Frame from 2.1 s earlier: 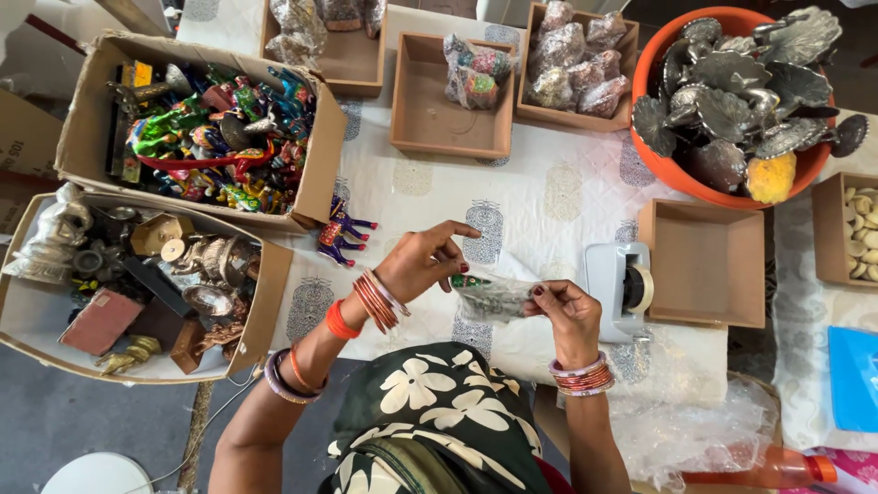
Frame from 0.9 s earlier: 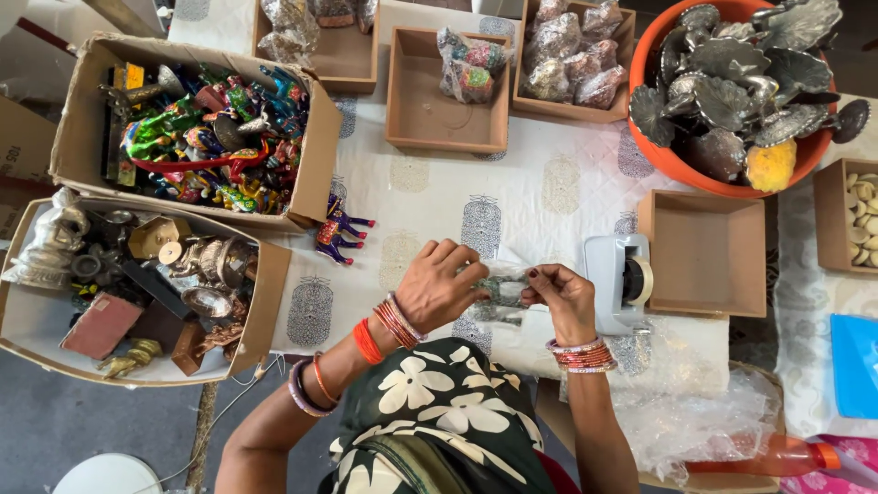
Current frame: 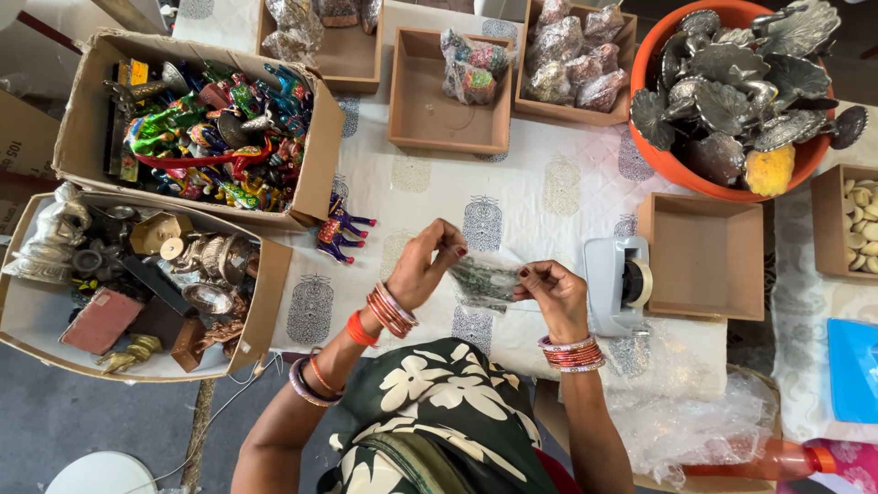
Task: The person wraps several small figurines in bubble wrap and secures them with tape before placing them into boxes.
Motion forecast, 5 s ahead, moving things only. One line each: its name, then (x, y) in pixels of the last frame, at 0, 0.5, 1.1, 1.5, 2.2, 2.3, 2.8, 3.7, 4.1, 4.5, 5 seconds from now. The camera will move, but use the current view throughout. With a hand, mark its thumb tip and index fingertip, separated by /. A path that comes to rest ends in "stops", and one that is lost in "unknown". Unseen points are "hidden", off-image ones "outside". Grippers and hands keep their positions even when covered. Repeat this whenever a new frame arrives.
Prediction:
green horse figurine in clear plastic wrap: (484, 283) (481, 282) (450, 282) (462, 284) (477, 260) (477, 264) (475, 269) (477, 271) stops
left hand: (458, 250)/(455, 242) (446, 270)/(449, 251) (398, 260)/(410, 241) (351, 211)/(364, 198) (450, 291)/(453, 268) (453, 299)/(455, 282) (446, 304)/(447, 300) (444, 313)/(455, 307) (443, 322)/(450, 315) (446, 323)/(453, 316) (452, 320)/(462, 313)
right hand: (525, 275)/(524, 271) (531, 275)/(528, 272) (506, 282)/(504, 280) (510, 279)/(509, 272) (505, 282)/(503, 280) (503, 290)/(502, 287) (492, 311)/(490, 293) (478, 322)/(475, 307) (484, 319)/(481, 311) (476, 329)/(489, 312) (483, 325)/(487, 320)

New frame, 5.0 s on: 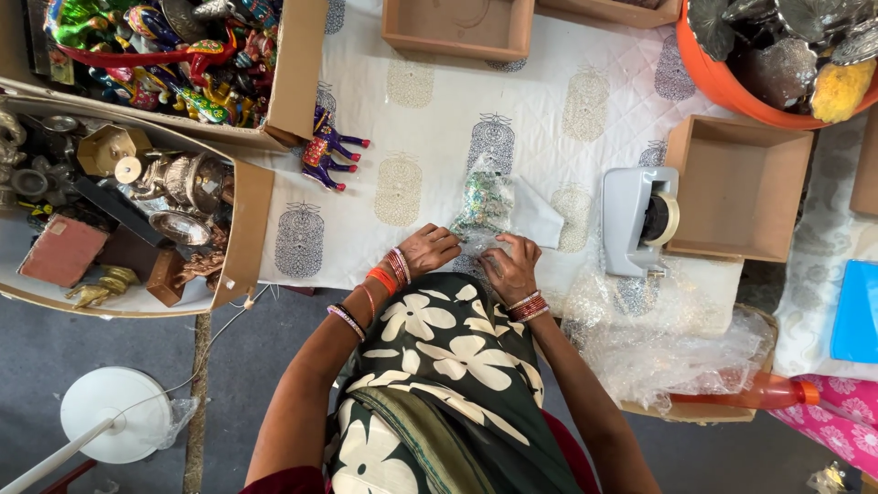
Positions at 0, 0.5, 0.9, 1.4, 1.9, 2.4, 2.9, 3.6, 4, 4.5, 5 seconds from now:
green horse figurine in clear plastic wrap: (484, 202) (483, 198) (483, 197) (482, 193) (478, 190) (471, 192) (481, 191) (489, 185) (486, 189) (536, 148) (535, 158)
left hand: (448, 256)/(459, 249) (459, 254)/(472, 246) (458, 255)/(473, 248) (459, 242)/(462, 224) (469, 230)/(458, 205) (473, 223)/(454, 207) (478, 220)/(453, 206) (484, 207)/(453, 193) (482, 173)/(463, 174) (463, 176)/(468, 174) (470, 170)/(471, 156)
right hand: (481, 262)/(486, 256) (489, 258)/(487, 256) (486, 244)/(485, 240) (490, 225)/(484, 221) (476, 218)/(479, 215) (476, 208)/(480, 176) (530, 200)/(538, 190) (490, 237)/(495, 211) (507, 201)/(505, 186) (546, 173)/(546, 170) (550, 188)/(550, 182)

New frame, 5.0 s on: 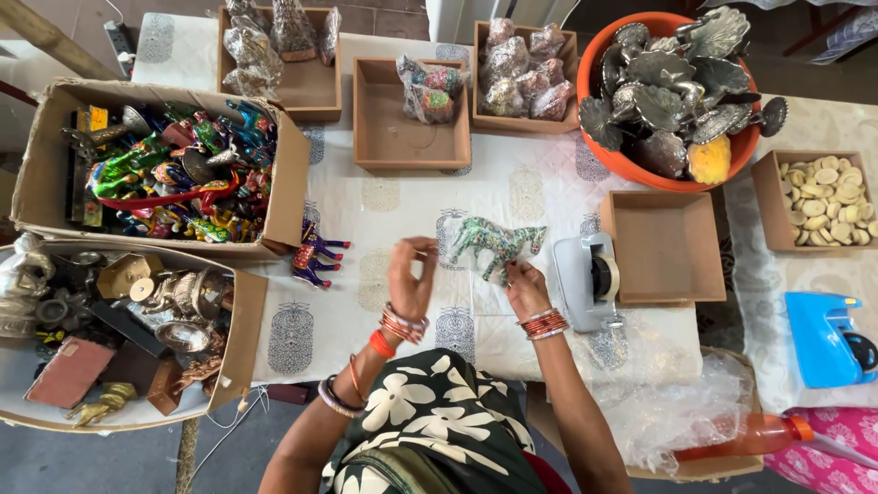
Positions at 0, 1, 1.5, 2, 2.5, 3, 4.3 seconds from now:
green horse figurine in clear plastic wrap: (492, 242) (483, 249) (484, 250) stops
left hand: (438, 254)/(436, 244) (464, 256)/(462, 244) (457, 250)/(459, 240) (469, 260)/(469, 247) (469, 265)/(470, 245) (478, 274)/(475, 249) (490, 275)/(469, 244)
right hand: (510, 264)/(508, 259) (533, 315)/(541, 304) (527, 289)/(528, 281) (542, 301)/(552, 291) (583, 306)/(591, 302) (553, 293)/(529, 286) (539, 286)/(548, 286)

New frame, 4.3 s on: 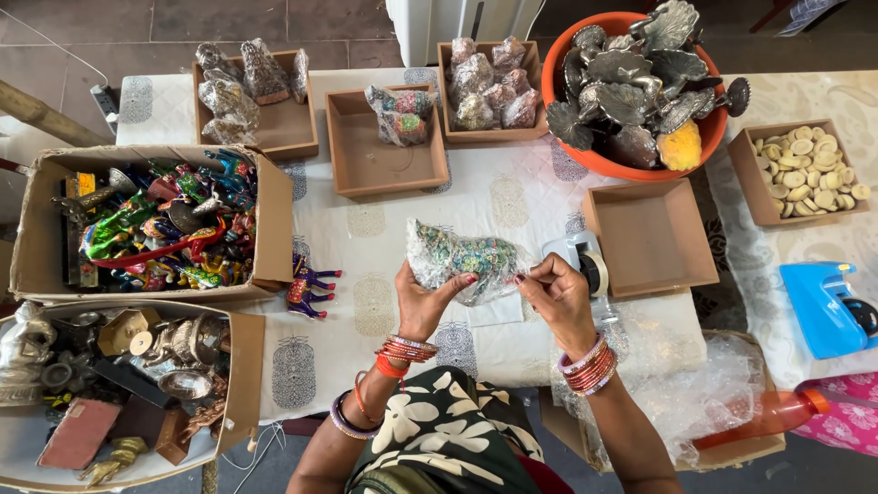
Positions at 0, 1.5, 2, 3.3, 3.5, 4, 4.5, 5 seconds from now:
green horse figurine in clear plastic wrap: (466, 259) (454, 264) (458, 267) (469, 271) (468, 269) (472, 274) stops
left hand: (471, 278)/(449, 251) (438, 270)/(439, 255) (445, 272)/(448, 260) (458, 277)/(459, 262) (459, 280)/(456, 260) (465, 288)/(456, 259) (466, 290)/(459, 262) (460, 282)/(463, 270)
right hand: (521, 283)/(530, 281) (533, 295)/(532, 290) (526, 308)/(523, 309) (526, 321)/(525, 319) (528, 314)/(525, 317) (520, 315)/(523, 307) (522, 319)/(529, 308) (526, 330)/(523, 328)

